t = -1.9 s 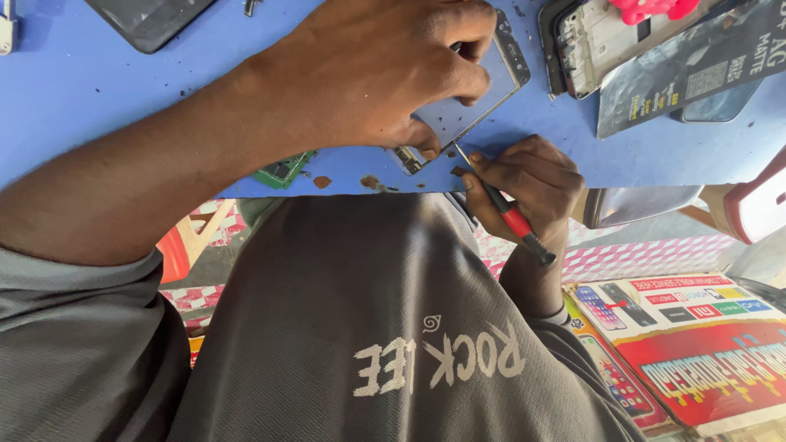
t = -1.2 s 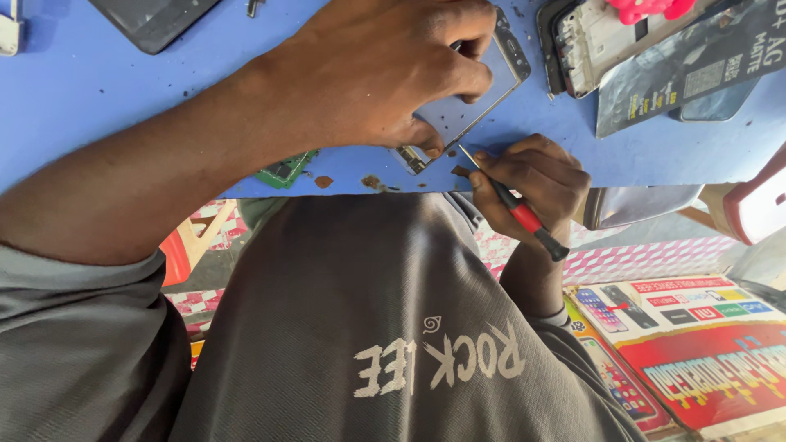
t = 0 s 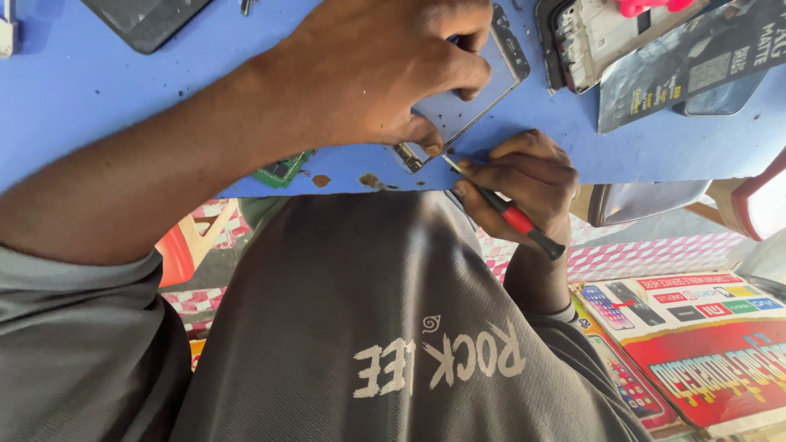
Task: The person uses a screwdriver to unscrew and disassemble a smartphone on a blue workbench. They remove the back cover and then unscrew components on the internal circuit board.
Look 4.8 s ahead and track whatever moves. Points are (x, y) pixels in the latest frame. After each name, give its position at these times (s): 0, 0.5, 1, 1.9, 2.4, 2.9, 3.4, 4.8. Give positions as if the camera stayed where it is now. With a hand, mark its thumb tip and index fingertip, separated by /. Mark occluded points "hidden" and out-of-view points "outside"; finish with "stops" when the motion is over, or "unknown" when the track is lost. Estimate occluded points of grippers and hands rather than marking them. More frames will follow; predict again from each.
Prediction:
red and black screwdriver: (506, 211) (510, 208) (512, 204) (520, 195) (513, 205) stops
phone front glass panel: (467, 90) (467, 88) (469, 85) (473, 83) (476, 79) stops
left hand: (428, 150)/(461, 89) (431, 147)/(466, 86) (443, 151)/(462, 80) (443, 148)/(465, 77) (448, 145)/(469, 74) (451, 143)/(469, 74) (451, 144)/(471, 76) (452, 140)/(474, 69)
right hand: (459, 180)/(469, 166) (470, 169)/(474, 159) (474, 159)/(482, 152) (484, 149)/(492, 141) (472, 163)/(485, 161) (477, 151)/(489, 146) (475, 163)/(482, 157) (473, 154)/(486, 152)

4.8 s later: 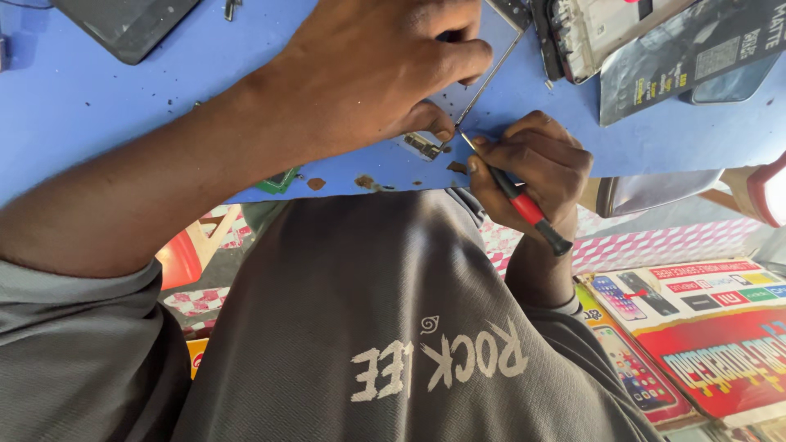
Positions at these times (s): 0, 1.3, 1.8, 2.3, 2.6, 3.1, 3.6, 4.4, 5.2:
left hand: (447, 139)/(467, 66) (459, 130)/(472, 72) (455, 123)/(463, 75) (462, 123)/(466, 73) (463, 116)/(466, 71) (463, 122)/(468, 71) (465, 120)/(471, 68) (468, 116)/(469, 68) (472, 115)/(470, 68)

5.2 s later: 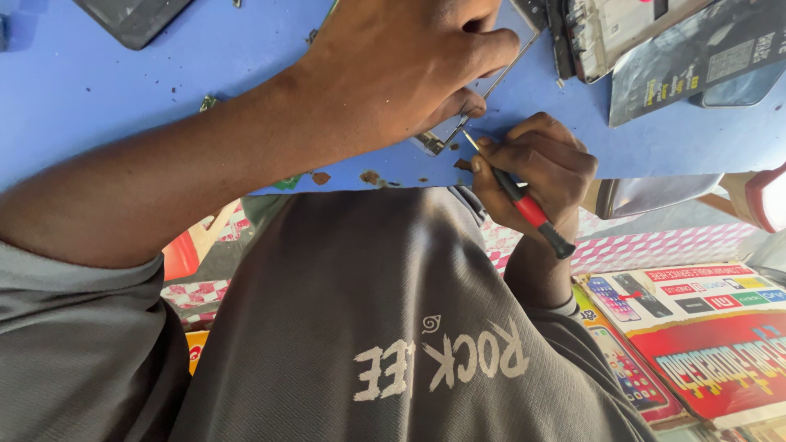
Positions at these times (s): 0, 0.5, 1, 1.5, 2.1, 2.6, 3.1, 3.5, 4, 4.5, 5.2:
right hand: (477, 149)/(489, 148) (474, 150)/(489, 150) (475, 154)/(488, 155) (470, 164)/(484, 160) (480, 150)/(489, 145) (479, 152)/(494, 156) (481, 143)/(493, 136) (474, 156)/(484, 155) (461, 167)/(473, 163) (480, 149)/(490, 145) (482, 142)/(498, 150)

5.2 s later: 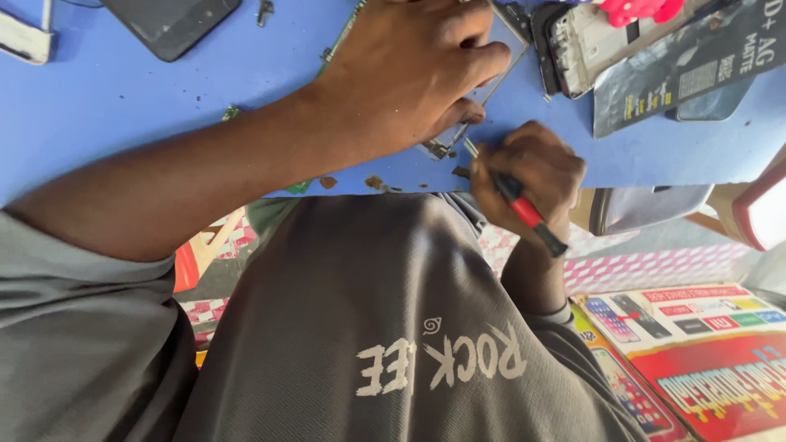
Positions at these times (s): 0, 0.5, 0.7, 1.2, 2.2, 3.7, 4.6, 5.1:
red and black screwdriver: (516, 201) (552, 198) (557, 195) (573, 190) (554, 173) (551, 165) stops
left hand: (472, 122)/(479, 76) (460, 139)/(463, 99) (450, 146)/(454, 123) (461, 98)/(489, 83) (452, 99)/(511, 94) (430, 173)/(481, 90) stops
right hand: (477, 152)/(492, 159) (509, 159)/(522, 154) (514, 157)/(525, 150) (531, 154)/(542, 147) (507, 143)/(517, 135) (506, 135)/(516, 128) stops

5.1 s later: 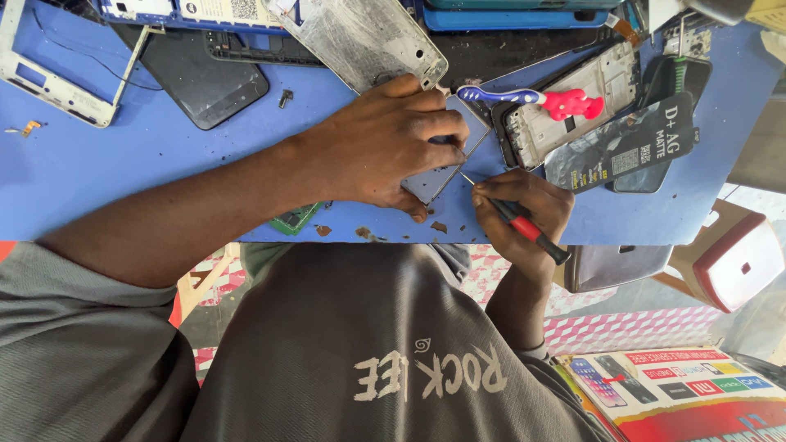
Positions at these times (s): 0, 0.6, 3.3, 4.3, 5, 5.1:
red and black screwdriver: (515, 220) (516, 218) outside (527, 206) (511, 240) (504, 242)
left hand: (412, 227)/(451, 164) (412, 226)/(449, 165) (477, 160)/(486, 123) (422, 218)/(436, 184) (406, 228)/(458, 166) (397, 222)/(454, 161)
right hand: (478, 195)/(482, 187) (483, 192)/(489, 186) (450, 108)/(465, 63) (484, 213)/(522, 161) (480, 214)/(491, 200) (471, 215)/(479, 202)

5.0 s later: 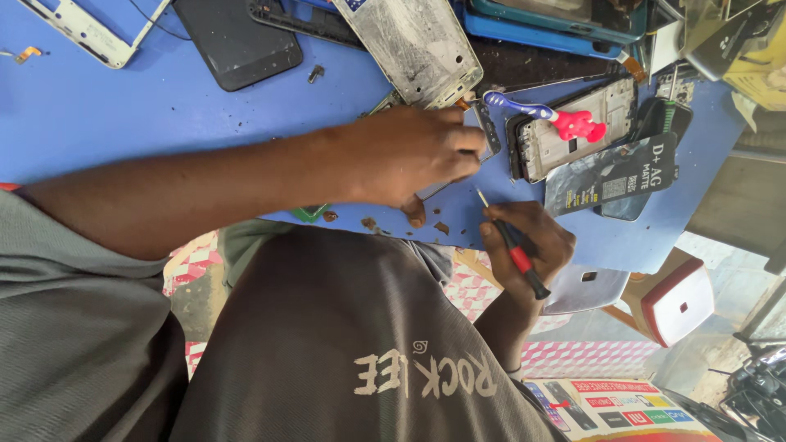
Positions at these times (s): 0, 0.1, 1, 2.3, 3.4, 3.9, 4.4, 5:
red and black screwdriver: (512, 247) (505, 248) (498, 239) (500, 238) (500, 239) (502, 239) (500, 239) (495, 241)
right hand: (484, 219)/(497, 206) (475, 220)/(485, 207) (468, 213)/(477, 205) (467, 214)/(478, 206) (467, 214)/(477, 207) (466, 215)/(478, 206) (465, 214)/(477, 205) (460, 218)/(472, 211)

